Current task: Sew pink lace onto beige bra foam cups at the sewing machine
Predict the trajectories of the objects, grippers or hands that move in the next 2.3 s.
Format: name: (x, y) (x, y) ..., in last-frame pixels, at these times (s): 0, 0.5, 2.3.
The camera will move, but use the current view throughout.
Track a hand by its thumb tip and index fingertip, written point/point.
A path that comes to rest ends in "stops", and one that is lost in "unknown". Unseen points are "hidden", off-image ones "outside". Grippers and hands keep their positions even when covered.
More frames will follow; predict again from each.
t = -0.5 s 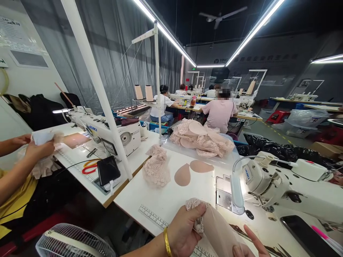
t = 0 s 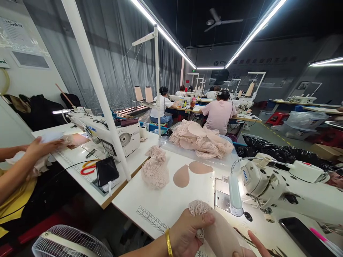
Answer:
beige bra cup with pink lace: (219, 231) (237, 238) (234, 223)
left hand: (217, 217)/(216, 212) (227, 251)/(217, 242) unknown

